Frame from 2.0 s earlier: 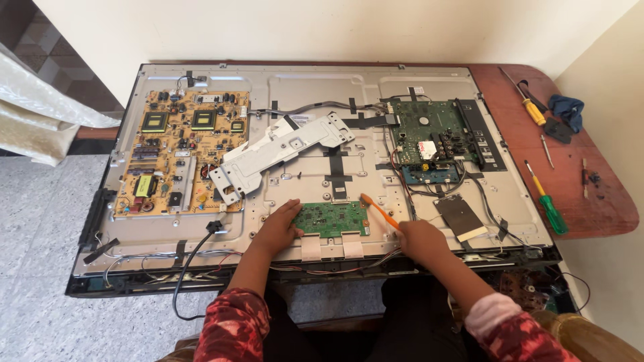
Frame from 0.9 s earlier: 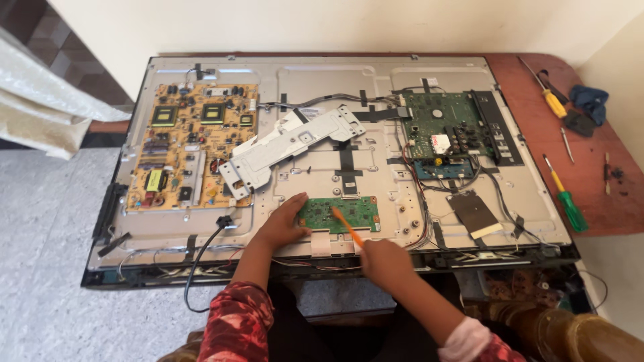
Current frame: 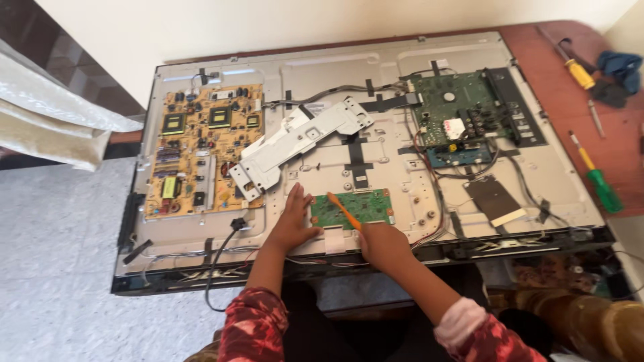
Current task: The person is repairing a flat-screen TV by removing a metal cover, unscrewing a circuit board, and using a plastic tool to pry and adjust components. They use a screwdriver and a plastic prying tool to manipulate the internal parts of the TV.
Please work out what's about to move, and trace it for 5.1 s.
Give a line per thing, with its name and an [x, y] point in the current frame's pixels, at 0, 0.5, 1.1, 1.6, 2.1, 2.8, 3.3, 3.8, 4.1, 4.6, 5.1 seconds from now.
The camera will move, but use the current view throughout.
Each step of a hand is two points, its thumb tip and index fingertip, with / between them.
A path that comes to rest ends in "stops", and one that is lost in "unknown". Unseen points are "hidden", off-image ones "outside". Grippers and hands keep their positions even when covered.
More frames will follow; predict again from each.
orange toothbrush: [346, 212] [392, 223] [384, 226] [335, 231] [403, 222] [353, 241] [351, 252] [347, 266] [397, 258] [393, 261] [395, 248]
left hand: [322, 232]/[303, 186] [320, 232]/[294, 183] [323, 233]/[296, 182] [319, 234]/[296, 186] [319, 233]/[303, 189] [321, 233]/[304, 188] [324, 232]/[307, 187] [322, 230]/[308, 189] [321, 231]/[306, 190] [321, 230]/[314, 199] [321, 230]/[319, 207]
right hand: [361, 237]/[367, 238] [405, 247]/[410, 252] [397, 252]/[404, 255] [353, 253]/[360, 256] [410, 248]/[418, 253] [372, 266]/[378, 266] [369, 281]/[377, 282] [367, 293]/[374, 295] [409, 289]/[418, 294] [406, 290]/[415, 289] [405, 279]/[413, 281]

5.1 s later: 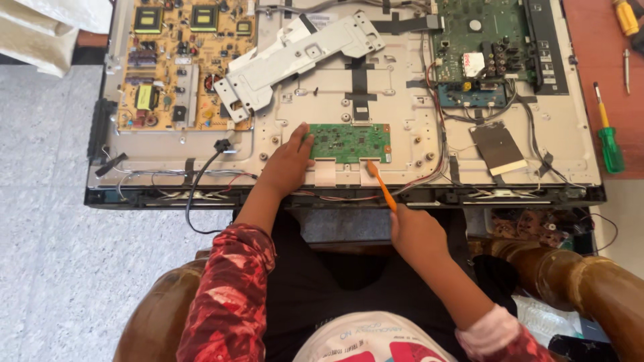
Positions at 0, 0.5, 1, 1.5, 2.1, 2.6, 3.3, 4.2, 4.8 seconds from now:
orange toothbrush: [383, 187] [374, 192] [376, 183] [375, 185] [385, 151] [337, 161] [368, 160] [321, 151] [369, 147]
left hand: [310, 162]/[310, 138] [312, 163]/[313, 140] [312, 162]/[313, 140] [310, 161]/[312, 141] [308, 161]/[310, 142] [308, 161]/[305, 140] [309, 162]/[303, 139] [305, 165]/[294, 119] [308, 163]/[300, 108]
right hand: [389, 218]/[396, 220] [385, 222]/[393, 223] [382, 210]/[391, 215] [381, 210]/[389, 216] [387, 178]/[396, 184] [347, 188]/[354, 193] [374, 187]/[380, 195] [337, 181]/[340, 183] [369, 175]/[373, 181]

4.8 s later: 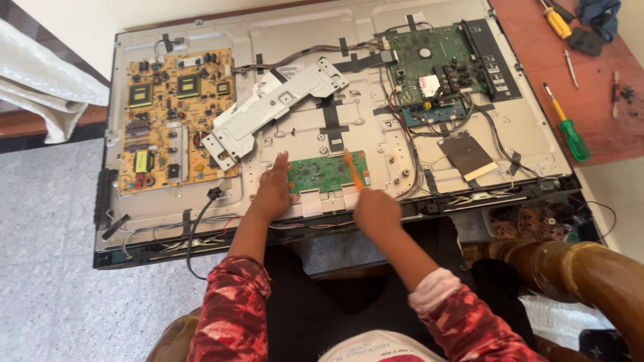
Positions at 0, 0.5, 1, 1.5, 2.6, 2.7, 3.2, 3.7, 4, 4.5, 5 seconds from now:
orange toothbrush: [354, 173] [303, 189] [345, 193] [372, 171] [312, 186] [327, 184] [344, 178] [357, 178] [353, 176] [353, 169] [310, 179]
left hand: [300, 197]/[285, 148] [298, 196]/[282, 147] [298, 200]/[285, 155] [299, 199]/[286, 156] [299, 199]/[288, 159] [299, 200]/[292, 162] [300, 200]/[294, 165] [304, 197]/[301, 166] [343, 201]/[332, 170] [326, 196]/[310, 173] [278, 194]/[279, 175]
right hand: [358, 199]/[363, 204] [324, 214]/[326, 214] [357, 215]/[365, 221] [377, 194]/[387, 199] [331, 210]/[338, 214] [342, 208]/[349, 212] [354, 202]/[363, 207] [367, 200]/[375, 205] [372, 198]/[380, 199] [380, 184]/[385, 184] [339, 196]/[339, 194]

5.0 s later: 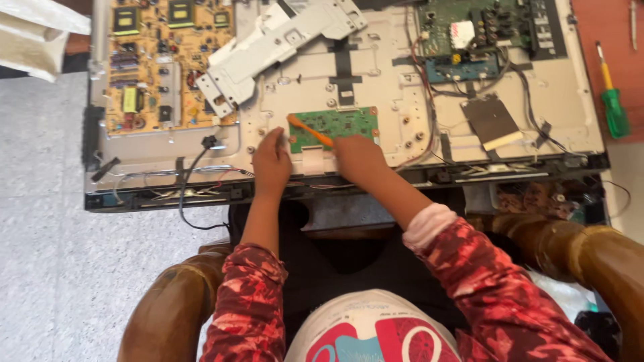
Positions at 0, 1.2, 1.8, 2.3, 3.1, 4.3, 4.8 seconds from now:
orange toothbrush: [313, 133] [385, 139] [353, 138] [351, 133] [437, 109] [426, 96] [427, 101]
silver metal cover plate: [282, 46] [282, 46] [282, 46] [282, 46] [282, 46] [353, 128] [338, 132]
left hand: [279, 146]/[280, 125] [290, 145]/[291, 138] [289, 147]/[288, 133] [289, 150]/[288, 134] [250, 121]/[219, 62] [275, 173]/[277, 113] [262, 177]/[265, 119]
right hand: [343, 153]/[343, 151] [416, 153]/[414, 152] [390, 150]/[385, 149] [389, 142]/[384, 141] [444, 131]/[456, 133] [434, 140]/[438, 138] [418, 143]/[426, 145]

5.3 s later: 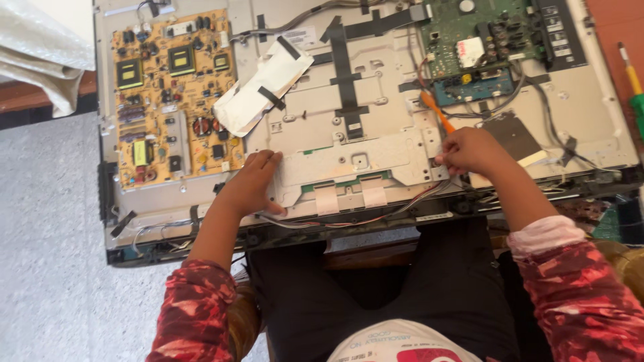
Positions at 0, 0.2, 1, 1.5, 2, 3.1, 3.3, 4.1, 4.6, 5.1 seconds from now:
orange toothbrush: [441, 116] [442, 114] [443, 116] [443, 115] [437, 106] [440, 124] [445, 130] [446, 134] [463, 128] [499, 151]
left hand: [280, 214]/[278, 154] [273, 211]/[268, 157] [264, 196]/[264, 189] [269, 197]/[263, 184] [267, 190]/[264, 181] [303, 122]/[301, 123] [300, 128]/[299, 127] [308, 136]/[305, 130] [318, 191]/[316, 155] [311, 187]/[304, 160]
right hand: [436, 160]/[446, 161] [437, 160]/[444, 161] [437, 174]/[433, 162] [433, 165]/[433, 159] [429, 146]/[426, 145] [451, 141]/[460, 139] [452, 145]/[464, 145] [458, 156]/[461, 150] [476, 152]/[473, 143] [508, 179]/[500, 169]

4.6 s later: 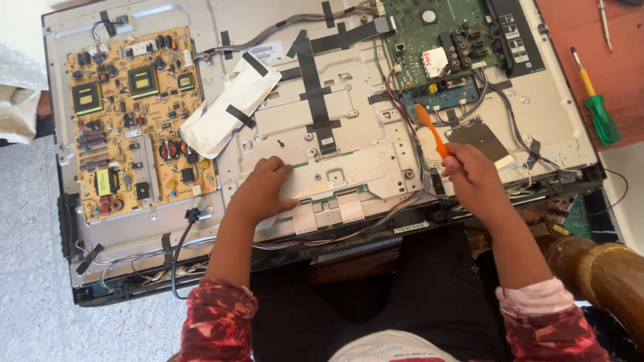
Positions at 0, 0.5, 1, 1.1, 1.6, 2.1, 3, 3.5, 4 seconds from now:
orange toothbrush: [435, 136] [470, 155] [493, 168] [491, 169] [395, 204] [371, 190] [327, 181] [335, 175] [329, 178]
silver metal cover plate: [327, 176] [327, 173] [287, 127] [276, 112] [265, 107] [255, 107] stops
left hand: [297, 205]/[292, 169] [289, 202]/[280, 175] [241, 174]/[233, 130] [231, 158]/[220, 116] [233, 147]/[219, 112] [291, 198]/[278, 180] [288, 193]/[292, 186] [285, 192]/[290, 192] [279, 193]/[283, 191]
right hand: [448, 159]/[445, 150] [480, 182]/[472, 173] [500, 194]/[494, 184] [498, 196]/[495, 186] [411, 237]/[404, 222] [392, 217]/[389, 198] [365, 182]/[350, 166] [368, 193]/[358, 173] [351, 207]/[351, 187]

